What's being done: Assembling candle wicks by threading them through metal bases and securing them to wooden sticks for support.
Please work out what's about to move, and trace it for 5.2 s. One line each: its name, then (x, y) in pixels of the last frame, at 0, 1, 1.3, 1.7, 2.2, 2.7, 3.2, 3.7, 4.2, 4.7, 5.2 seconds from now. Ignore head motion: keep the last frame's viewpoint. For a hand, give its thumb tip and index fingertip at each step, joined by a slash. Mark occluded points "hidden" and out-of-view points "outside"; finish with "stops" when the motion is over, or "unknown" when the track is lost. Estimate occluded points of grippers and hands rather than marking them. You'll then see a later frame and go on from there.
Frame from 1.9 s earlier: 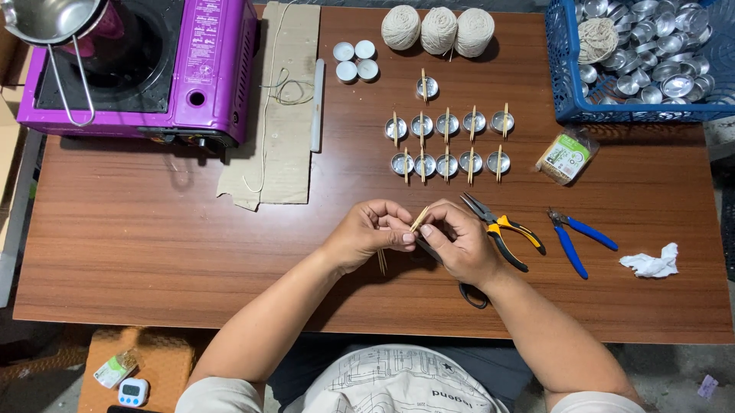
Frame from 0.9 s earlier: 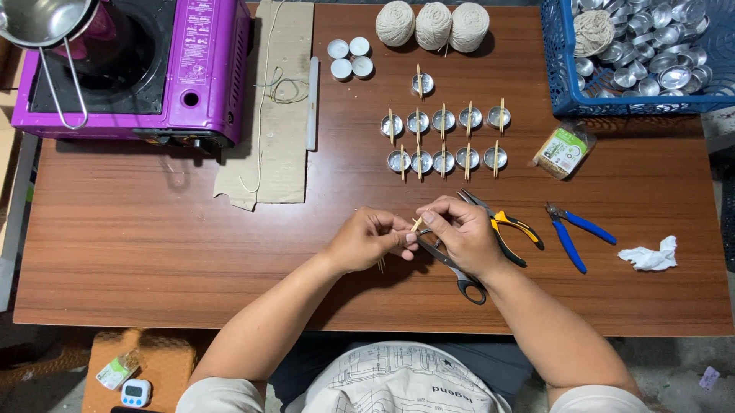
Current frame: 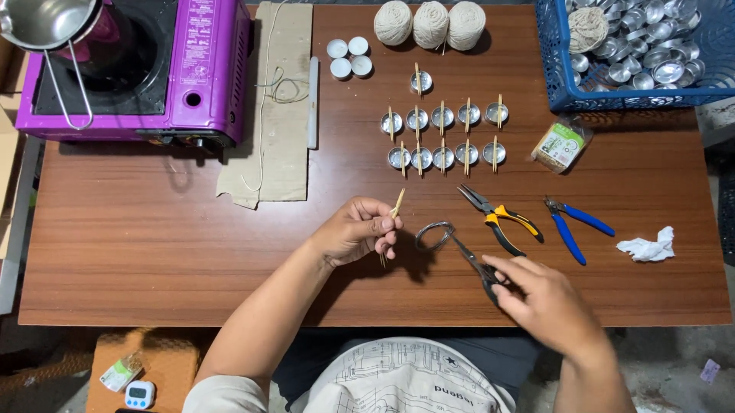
black-handled scissors: (479, 268) (428, 281) (428, 280) (428, 279) (427, 280) (439, 244) (454, 246) stops
toothpick pair wick holder: (396, 209) (394, 219) (397, 221) (398, 221) (399, 219) (389, 200) (395, 187) (398, 192) (405, 201) (414, 213) (418, 219)
left hand: (392, 225)/(401, 225) (391, 234)/(399, 236) (392, 237)/(400, 239) (394, 235)/(401, 239) (396, 234)/(403, 238) (389, 208)/(397, 212) (400, 199)/(400, 193) (401, 204)/(403, 199) (407, 211)/(409, 206) (413, 224)/(415, 222) (417, 233)/(416, 235)
right hand: (497, 292)/(483, 256) (447, 322)/(415, 296) (441, 316)/(416, 295) (443, 310)/(417, 294) (435, 310)/(415, 294) (447, 272)/(446, 253) (466, 270)/(467, 251) (446, 251)/(443, 240) (420, 198)/(410, 192) (415, 212)/(415, 217) (417, 218)/(417, 225)

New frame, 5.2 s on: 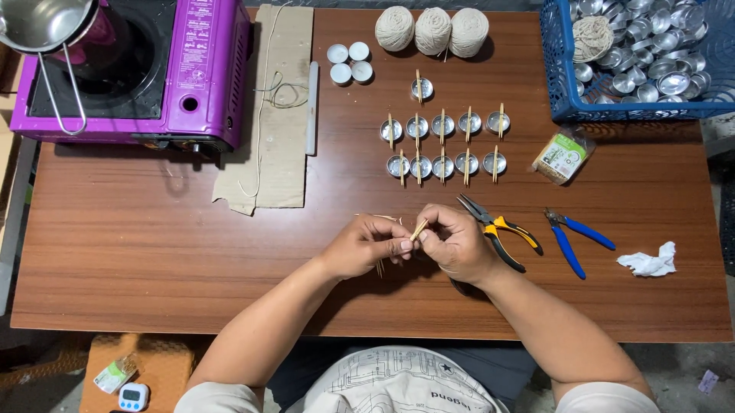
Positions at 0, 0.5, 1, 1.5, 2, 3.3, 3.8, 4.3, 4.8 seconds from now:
toothpick pair wick holder: (417, 232) (417, 232) (416, 229) (415, 230) (414, 227) (414, 228) (413, 226) (377, 188) (385, 192)
left hand: (415, 247)/(415, 248) (414, 248)/(415, 249) (416, 242)/(420, 240) (417, 241)/(421, 236) (415, 239)/(417, 233) (413, 240)/(416, 232) (414, 238)/(417, 230) (388, 202)/(388, 197) (387, 204)/(386, 199)
right hand: (416, 232)/(415, 238) (415, 233)/(416, 239) (420, 220)/(416, 223) (420, 217)/(423, 227) (420, 216)/(423, 227) (419, 218)/(422, 224) (419, 216)/(419, 218) (424, 209)/(420, 206) (530, 104)/(528, 106)

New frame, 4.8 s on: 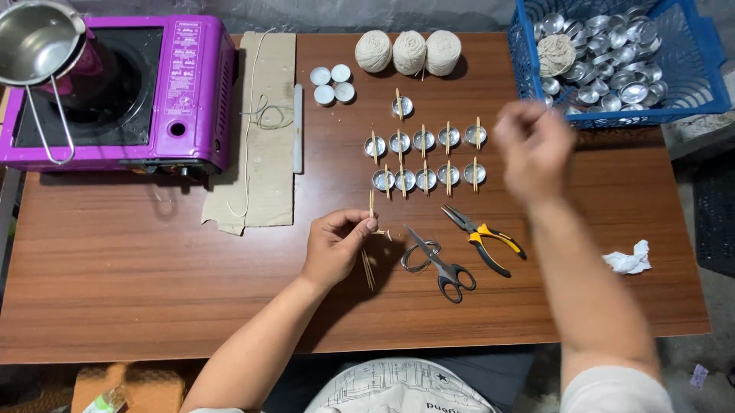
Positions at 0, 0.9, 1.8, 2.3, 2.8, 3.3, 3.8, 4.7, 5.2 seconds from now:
toothpick pair wick holder: (371, 208) (367, 204) (364, 201) (363, 200) (364, 200) (363, 200) (357, 196) (412, 107) (396, 112)
empty aluminum tealight cup: hidden hidden (423, 100) (415, 101) (401, 107) stops
aluminum tealight cup with wick holder: (401, 107) (401, 107) (401, 107) (401, 107) (381, 112) stops
left hand: (374, 219)/(373, 214) (369, 216)/(371, 213) (367, 211)/(367, 208) (367, 211)/(367, 206) (367, 211)/(367, 206) (366, 210)/(366, 206) (360, 206)/(360, 203) (368, 208)/(366, 202) (366, 214)/(365, 206)
right hand: (502, 120)/(500, 122) (545, 28)/(553, 36) (425, 107)/(423, 105) (416, 113)/(414, 108) (400, 119)/(399, 113) (397, 120)/(394, 116) (390, 145)/(384, 139) (417, 121)/(421, 121) (405, 123)/(410, 123)

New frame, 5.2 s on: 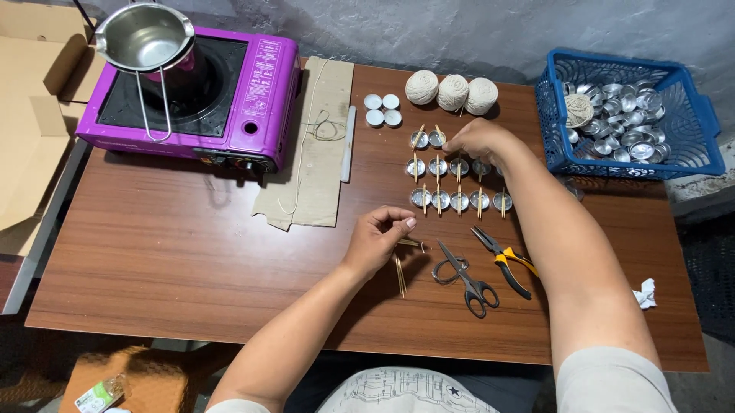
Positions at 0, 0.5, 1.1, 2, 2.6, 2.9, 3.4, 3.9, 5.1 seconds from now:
toothpick pair wick holder: (408, 241) (408, 241) (405, 236) (408, 219) (406, 212) (401, 212) (403, 221) (419, 232) (431, 245)
short piece of wick: (423, 247) (423, 247) (423, 247) (424, 246) (436, 222) (448, 224) (449, 218) (451, 222) (447, 231)
left hand: (416, 219)/(414, 212) (415, 220)/(414, 213) (398, 236)/(401, 223) (404, 224)/(405, 221) (416, 224)/(415, 213) (411, 219)/(413, 210) (407, 227)/(407, 219) (426, 244)/(430, 235) (436, 259)/(439, 248)
right hand: (448, 148)/(450, 149) (444, 134)/(450, 143) (454, 217)/(454, 212) (429, 251)/(432, 243) (446, 224)/(441, 228) (450, 225)/(453, 229) (461, 225)/(451, 220) (455, 226)/(457, 215) (449, 231)/(445, 223)

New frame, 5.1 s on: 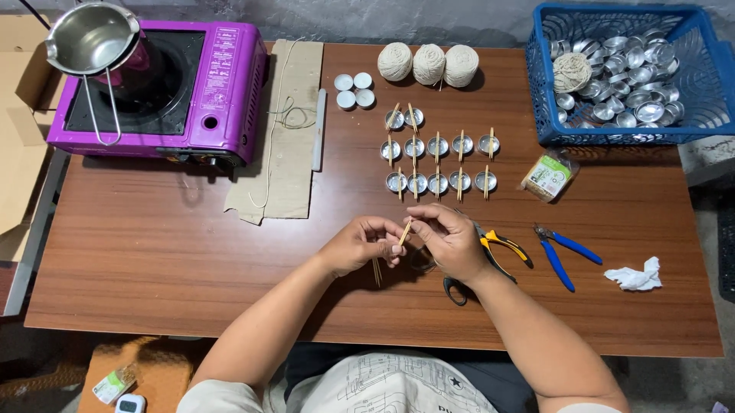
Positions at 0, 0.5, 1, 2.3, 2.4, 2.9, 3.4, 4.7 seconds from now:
right hand: (410, 221)/(406, 213) (408, 225)/(404, 220) (414, 224)/(415, 199) (413, 228)/(412, 199) (411, 226)/(404, 213) (406, 229)/(400, 222) (410, 222)/(404, 219) (403, 231)/(403, 237)

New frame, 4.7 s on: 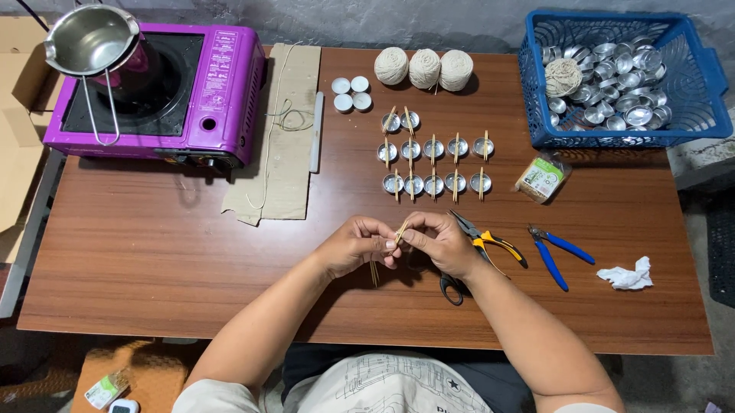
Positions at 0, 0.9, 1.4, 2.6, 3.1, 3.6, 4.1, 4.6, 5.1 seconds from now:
right hand: (400, 231)/(401, 237) (401, 232)/(406, 241) (402, 231)/(407, 240) (402, 227)/(399, 230) (397, 233)/(395, 234) (402, 226)/(401, 228) (412, 214)/(401, 215) (401, 222)/(400, 226) (400, 224)/(400, 229)

